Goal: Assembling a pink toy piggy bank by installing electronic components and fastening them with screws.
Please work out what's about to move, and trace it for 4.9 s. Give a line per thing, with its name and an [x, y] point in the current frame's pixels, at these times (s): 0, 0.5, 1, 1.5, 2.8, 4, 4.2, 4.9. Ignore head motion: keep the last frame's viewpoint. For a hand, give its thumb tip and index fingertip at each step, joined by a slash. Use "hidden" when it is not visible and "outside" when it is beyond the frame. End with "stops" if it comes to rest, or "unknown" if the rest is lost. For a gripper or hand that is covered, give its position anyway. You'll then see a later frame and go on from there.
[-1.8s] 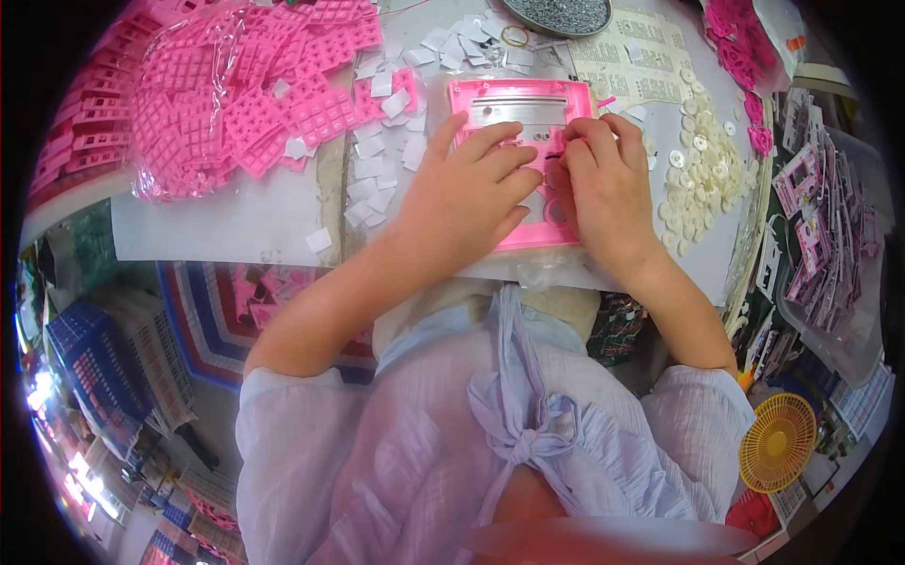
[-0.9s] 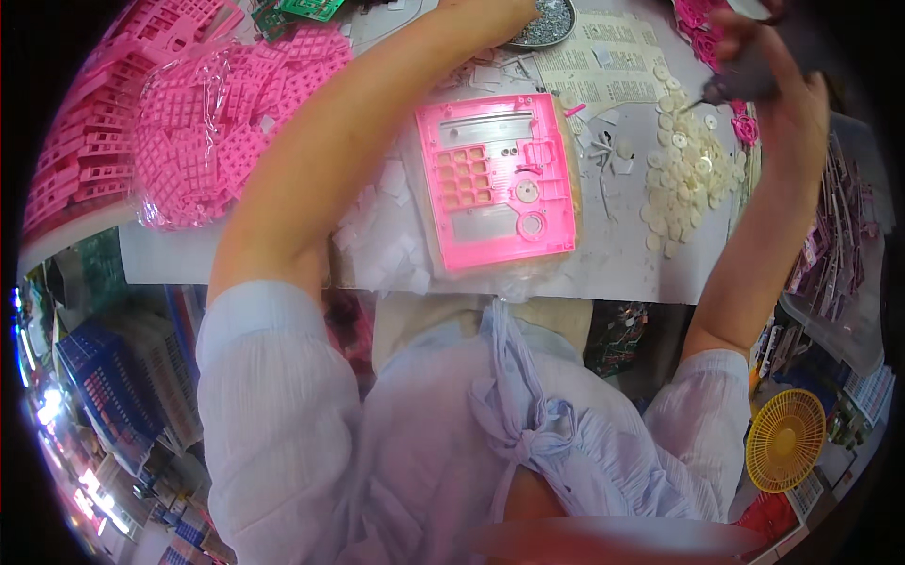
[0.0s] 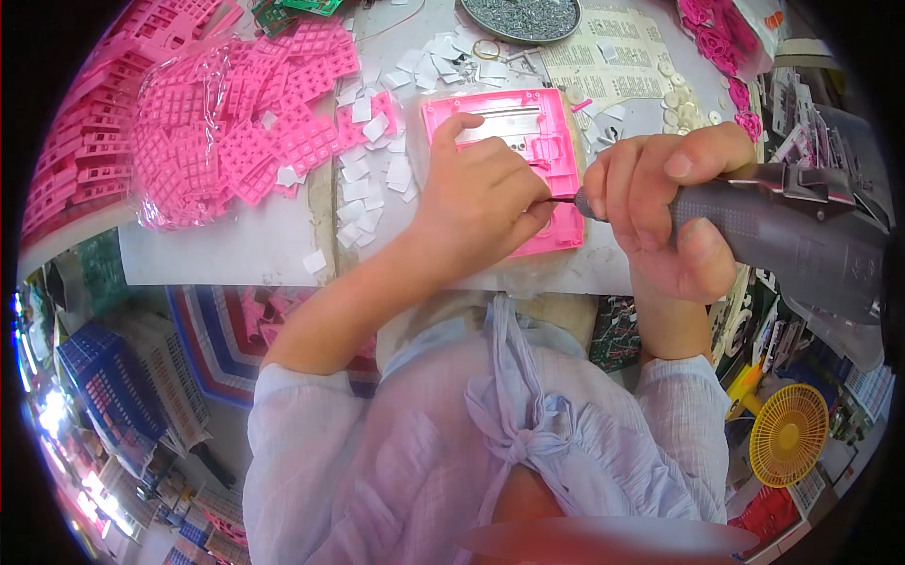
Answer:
dark gray electric screwdriver: [756, 229] [696, 184] [758, 159] [776, 102] hidden hidden hidden hidden
brown and green circuit board with wires: hidden hidden hidden hidden hidden outside outside [286, 240]
pink rubber keypad: [365, 119] [365, 119] [365, 119] [374, 88] hidden hidden hidden hidden
left hand: [543, 211]/[536, 196] [528, 225]/[522, 204] [463, 177]/[464, 155] [339, 117]/[344, 110] [395, 148]/[393, 128] outside outside [230, 101]/[237, 107]
right hand: [697, 241]/[677, 144] [574, 180]/[583, 153] [688, 161]/[667, 88] [726, 113]/[763, 70] [476, 269]/[459, 159] [474, 269]/[461, 158] [477, 271]/[467, 162] [361, 304]/[348, 291]

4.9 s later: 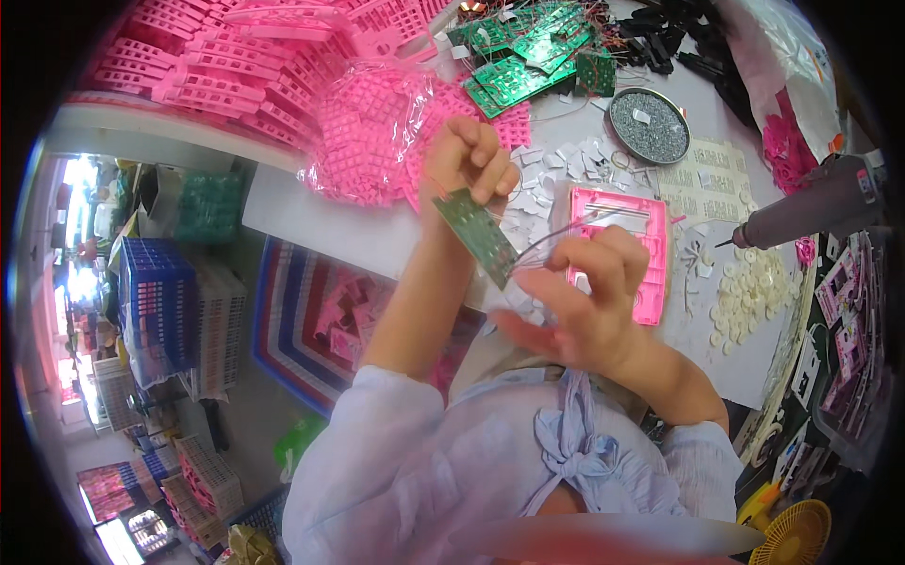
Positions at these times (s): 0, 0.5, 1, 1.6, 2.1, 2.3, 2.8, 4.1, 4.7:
brown and green circuit board with wires: [477, 237] [574, 68] [602, 154] [604, 188] [537, 174] [551, 187] [581, 288] [594, 249] [596, 245]
left hand: [456, 127]/[464, 135] [391, 98]/[392, 84] [582, 167]/[600, 149] [586, 208]/[607, 167] [532, 173]/[557, 161] [548, 194]/[567, 184] [556, 291]/[568, 279] [571, 312]/[583, 267] [578, 321]/[588, 270]
right hand: [511, 301]/[524, 278] [587, 81]/[585, 70] [604, 148]/[611, 145] [608, 169]/[621, 158] [580, 227]/[581, 197] [592, 240]/[581, 211] [707, 389]/[704, 373] [609, 248]/[618, 215] [608, 292]/[610, 256]

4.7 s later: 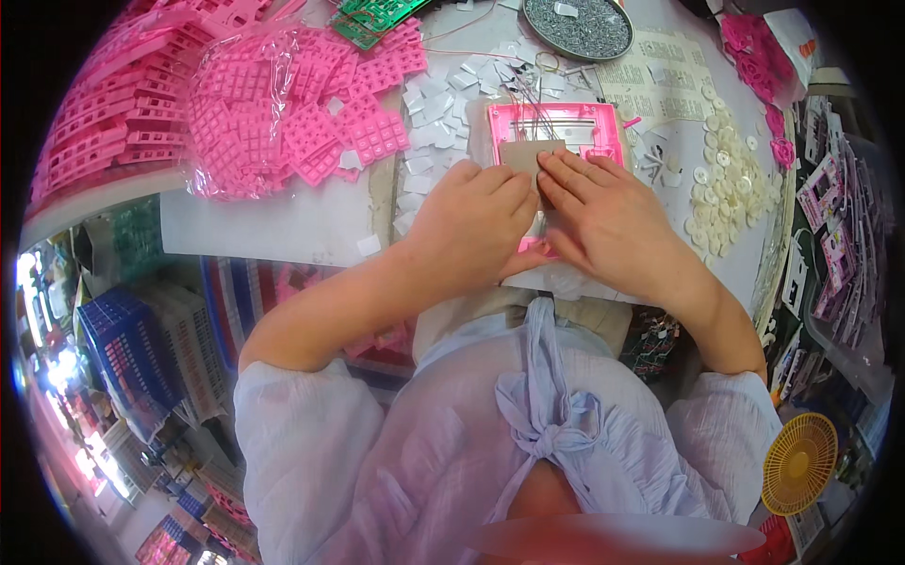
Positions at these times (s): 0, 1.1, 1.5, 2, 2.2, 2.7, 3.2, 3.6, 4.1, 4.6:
dark gray electric screwdriver: hidden [798, 143] [801, 236] [814, 175] [813, 187] [795, 178] [785, 149] [764, 139] [738, 133] [695, 138]
left hand: [529, 263]/[529, 201] [598, 168]/[593, 153] [588, 213]/[589, 202] [561, 30]/[550, 24] [564, 18]/[553, 17] [576, 18]/[560, 15] outside outside [529, 228]/[519, 223] [535, 225]/[517, 222]
right hand: [559, 223]/[554, 180] [778, 140]/[760, 77] [773, 249]/[763, 172] [762, 164]/[760, 110] [758, 170]/[758, 122] [727, 168]/[724, 118] [711, 136]/[704, 86] [686, 130]/[682, 87] [648, 132]/[631, 87] [568, 136]/[586, 120]

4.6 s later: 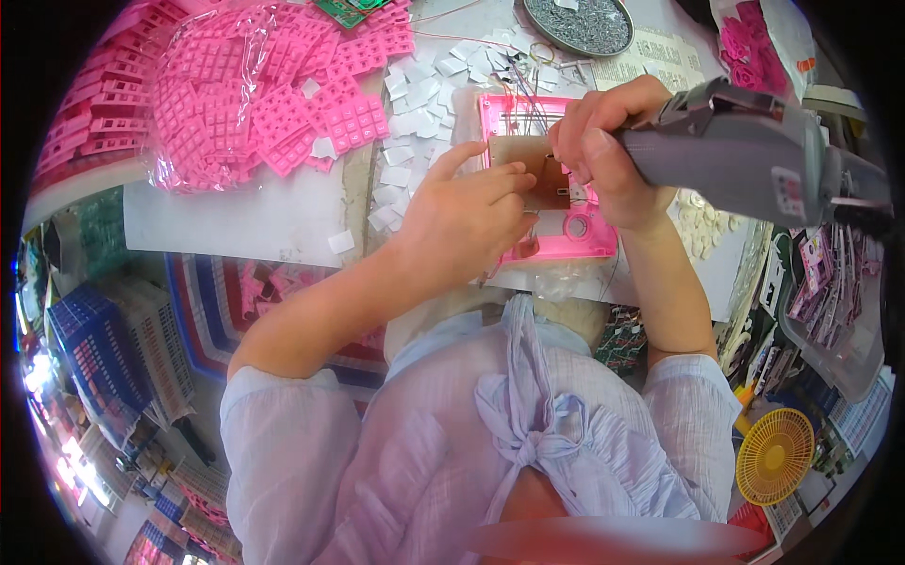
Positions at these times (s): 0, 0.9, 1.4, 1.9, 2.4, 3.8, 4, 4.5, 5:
dark gray electric screwdriver: [714, 153] [740, 252] [731, 253] [726, 244] [709, 201] [728, 186] [717, 145] [650, 81] [738, 85]
left hand: [522, 222]/[505, 219] [531, 237]/[517, 232] [528, 236]/[511, 234] [503, 216]/[502, 219] [489, 227]/[492, 223] [519, 209]/[504, 194] [510, 200]/[483, 145] [480, 197]/[464, 162] [516, 208]/[522, 186]
right hand: [577, 135]/[595, 119] [680, 283]/[656, 199] [666, 282]/[650, 202] [608, 249]/[620, 192] [571, 205]/[579, 165] [649, 207]/[607, 138] [597, 142]/[573, 97] [490, 123]/[495, 104] [550, 160]/[551, 130]

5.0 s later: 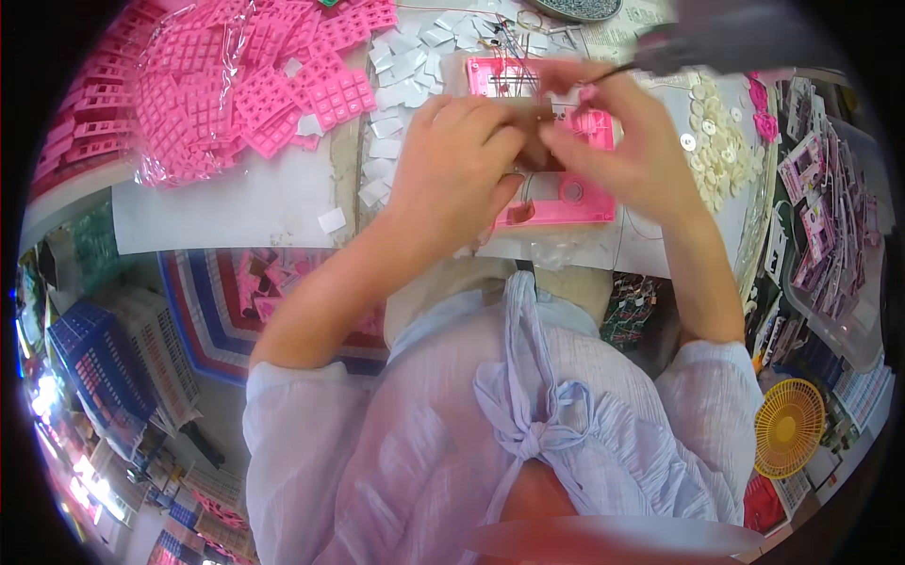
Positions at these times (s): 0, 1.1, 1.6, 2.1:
right hand: [547, 119]/[546, 88] [543, 208]/[544, 200] [556, 217]/[549, 208] [547, 223]/[539, 208]

